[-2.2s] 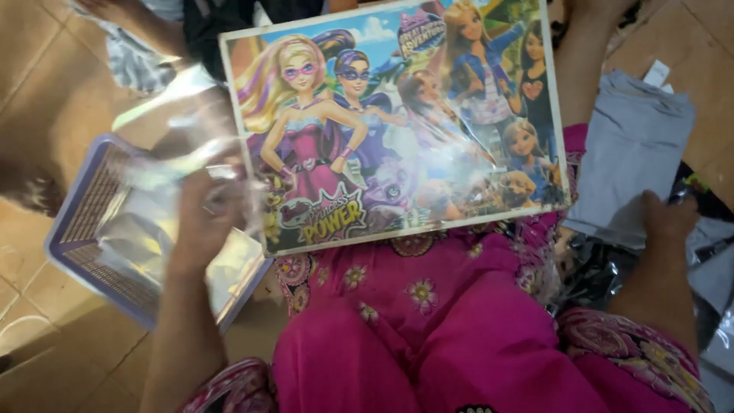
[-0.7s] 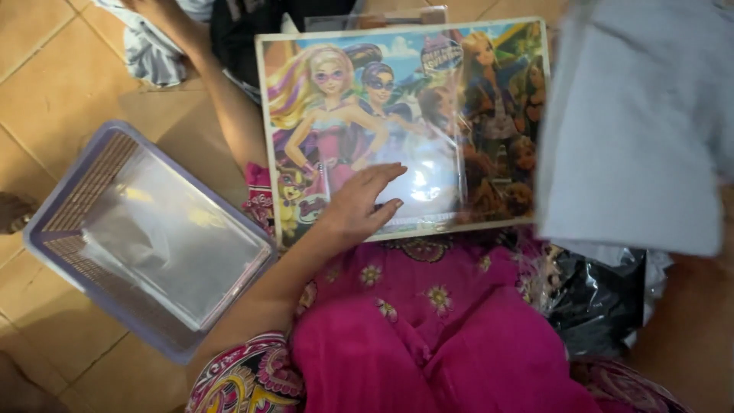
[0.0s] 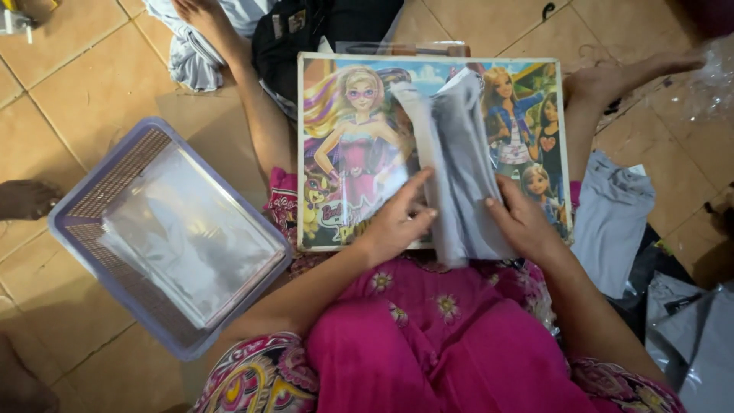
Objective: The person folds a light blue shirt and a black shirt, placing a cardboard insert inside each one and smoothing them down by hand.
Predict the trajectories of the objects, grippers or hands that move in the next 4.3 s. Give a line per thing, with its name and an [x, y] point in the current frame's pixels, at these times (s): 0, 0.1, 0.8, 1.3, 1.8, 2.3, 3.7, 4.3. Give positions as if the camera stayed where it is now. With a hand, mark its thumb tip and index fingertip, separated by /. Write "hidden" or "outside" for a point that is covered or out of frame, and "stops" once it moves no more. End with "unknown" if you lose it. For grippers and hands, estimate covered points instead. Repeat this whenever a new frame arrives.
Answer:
light blue folded shirt: [459, 170] [459, 166] [523, 201] [503, 259] [486, 221] [468, 192] [434, 173] [435, 175]
clear plastic bag: [396, 138] [395, 136] [373, 145] [385, 116] [336, 106] [417, 113] [429, 122] [432, 125]
left hand: [432, 213]/[428, 168] [450, 214]/[451, 174] [406, 206]/[413, 188] [408, 173]/[404, 179] [422, 162]/[416, 163] [435, 170]/[430, 164] [373, 191]/[368, 169] [383, 206]/[381, 163]
right hand: [485, 199]/[484, 170] [479, 192]/[477, 169] [563, 217]/[554, 212] [539, 257]/[523, 251] [508, 217]/[492, 208] [499, 200]/[490, 190] [490, 187]/[487, 184] [419, 189]/[412, 163]

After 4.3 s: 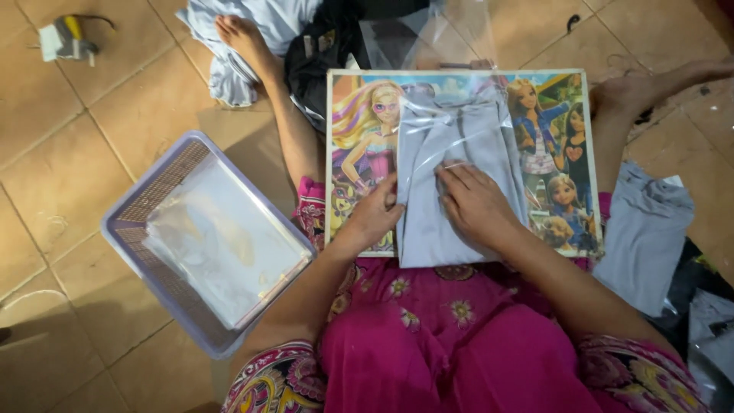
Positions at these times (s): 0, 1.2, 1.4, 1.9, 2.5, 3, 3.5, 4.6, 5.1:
light blue folded shirt: [459, 181] [452, 197] [456, 194] [457, 198] [461, 198] [454, 145] [446, 128] [440, 115] [441, 115]
clear plastic bag: [456, 132] [453, 137] [459, 143] [460, 155] [463, 184] [455, 157] [447, 141] [446, 131] [446, 131]
left hand: [407, 211]/[405, 170] [388, 220]/[388, 192] [382, 216]/[387, 206] [390, 215]/[393, 215] [395, 242]/[397, 247] [404, 210]/[405, 213] [393, 204]/[404, 194] [409, 203]/[428, 194] [410, 206]/[430, 196]
right hand: [442, 195]/[436, 169] [501, 202]/[503, 197] [517, 209]/[511, 204] [519, 226]/[512, 228] [508, 266]/[502, 270] [528, 211]/[522, 212] [480, 215]/[472, 200] [440, 236]/[443, 227] [461, 243]/[463, 233]

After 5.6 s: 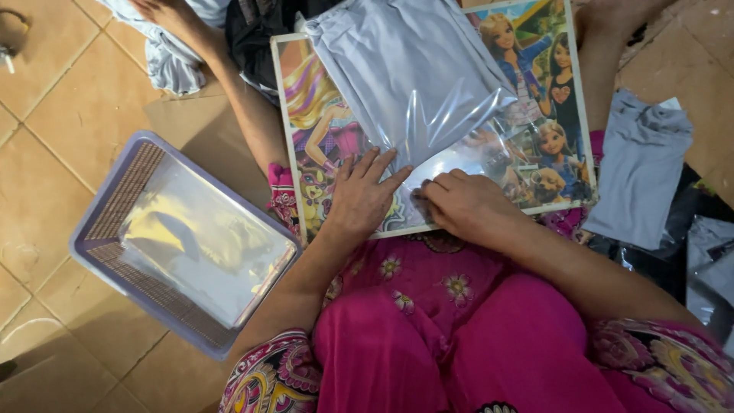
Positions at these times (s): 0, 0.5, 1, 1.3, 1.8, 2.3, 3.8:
light blue folded shirt: [409, 71] [413, 77] [426, 104] [424, 103] [422, 114] [427, 110] outside
clear plastic bag: [417, 89] [420, 93] [428, 118] [424, 114] [421, 117] [427, 110] outside
left hand: [391, 183]/[410, 168] [390, 184]/[407, 169] [376, 215]/[389, 199] [377, 212]/[377, 211] [371, 207]/[372, 204] [370, 182]/[364, 175] [232, 235]/[214, 233]
right hand: [431, 207]/[433, 198] [492, 233]/[494, 222] [534, 232]/[523, 205] [499, 223]/[496, 197] [501, 190]/[497, 183] [493, 180]/[498, 165] [720, 235]/[716, 233]

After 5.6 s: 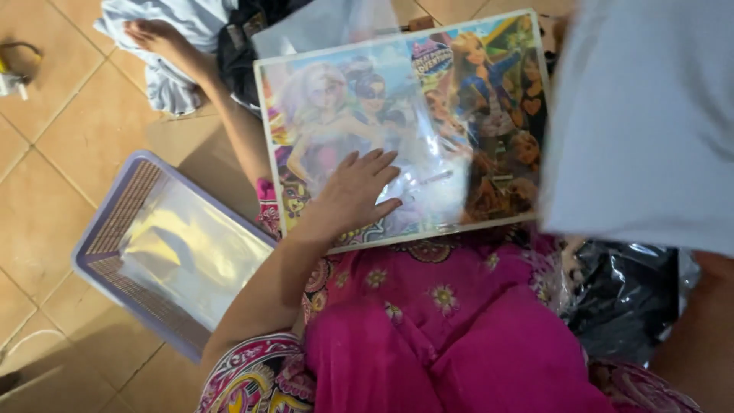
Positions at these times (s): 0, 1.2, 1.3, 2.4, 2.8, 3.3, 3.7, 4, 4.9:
light blue folded shirt: [648, 120] [430, 157] [443, 159] [478, 210] [476, 210] [475, 211] [474, 210] [477, 206] [477, 196]
clear plastic bag: [361, 115] [329, 128] [327, 128] [326, 120] [326, 130] [329, 126] [323, 128] [331, 130] [332, 133]
left hand: [400, 204]/[398, 173] [414, 203]/[413, 162] [388, 195]/[393, 181] [362, 166]/[370, 141] [449, 196]/[455, 185] [465, 185]/[461, 185] [374, 142]/[376, 140] [365, 180]/[359, 168] [374, 155]/[368, 152]
right hand: [709, 177]/[706, 170] [446, 180]/[446, 150] [466, 177]/[461, 152] [502, 204]/[488, 184] [497, 202]/[483, 184] [496, 204]/[480, 181] [497, 203]/[482, 186] [505, 203]/[498, 177] [494, 193]/[481, 178]

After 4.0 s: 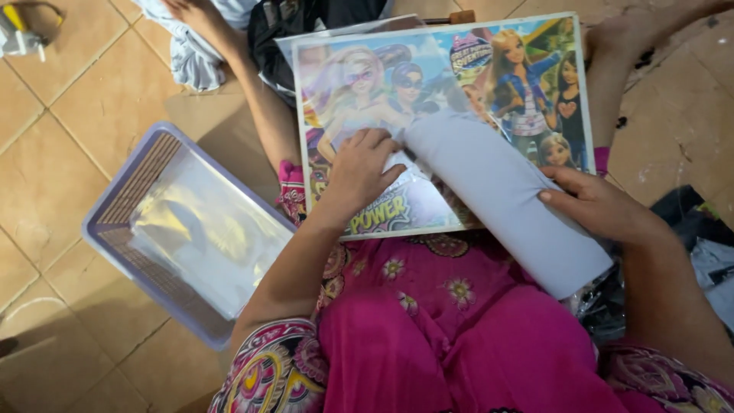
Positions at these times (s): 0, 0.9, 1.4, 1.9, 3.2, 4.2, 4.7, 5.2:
light blue folded shirt: [505, 201] [505, 191] [496, 158] [477, 142] [446, 149] [447, 152] [444, 168] [439, 163]
clear plastic bag: [373, 109] [377, 111] [455, 80] [458, 91] [442, 98] [447, 96] [447, 108] [443, 121]
left hand: [402, 162]/[397, 150] [418, 136]/[412, 133] [397, 153]/[381, 129] [423, 165]/[421, 162] [393, 189]/[392, 155] [396, 197]/[389, 154] [374, 206]/[372, 181] [363, 202]/[358, 180]
right hand: [544, 195]/[536, 170] [534, 184]/[519, 169] [527, 174]/[525, 157] [507, 156]/[503, 137] [450, 189]/[447, 176] [468, 193]/[466, 172] [499, 189]/[497, 183] [507, 203]/[498, 199]

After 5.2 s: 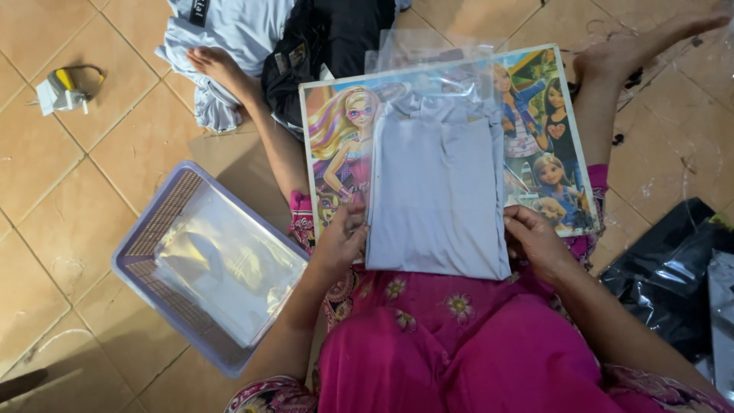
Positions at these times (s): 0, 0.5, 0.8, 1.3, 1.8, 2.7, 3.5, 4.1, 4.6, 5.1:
light blue folded shirt: [438, 188] [458, 189] [477, 183] [464, 184] [452, 193] [449, 190] [434, 110] [441, 118] [439, 112] [439, 111]
clear plastic bag: [438, 149] [454, 153] [478, 145] [463, 147] [452, 160] [449, 174] [437, 130] [446, 136] [448, 129] [448, 129]
clear plastic bag: hidden [421, 148] [401, 155] [225, 236] [231, 251] stops
left hand: [367, 227]/[362, 207] [376, 195]/[367, 181] [366, 188]/[364, 192] [216, 286]/[202, 283] [395, 224]/[396, 217] [377, 217]/[379, 214] [394, 207]/[393, 213] [395, 211]/[413, 193] [408, 206]/[429, 190] [410, 205]/[429, 190]
right hand: [507, 223]/[498, 220] [520, 213]/[517, 201] [542, 212]/[536, 200] [528, 212]/[521, 205] [510, 221]/[505, 210] [515, 231]/[508, 233] [502, 195]/[499, 205] [477, 197]/[472, 185] [441, 222]/[440, 214] [440, 226]/[439, 216]

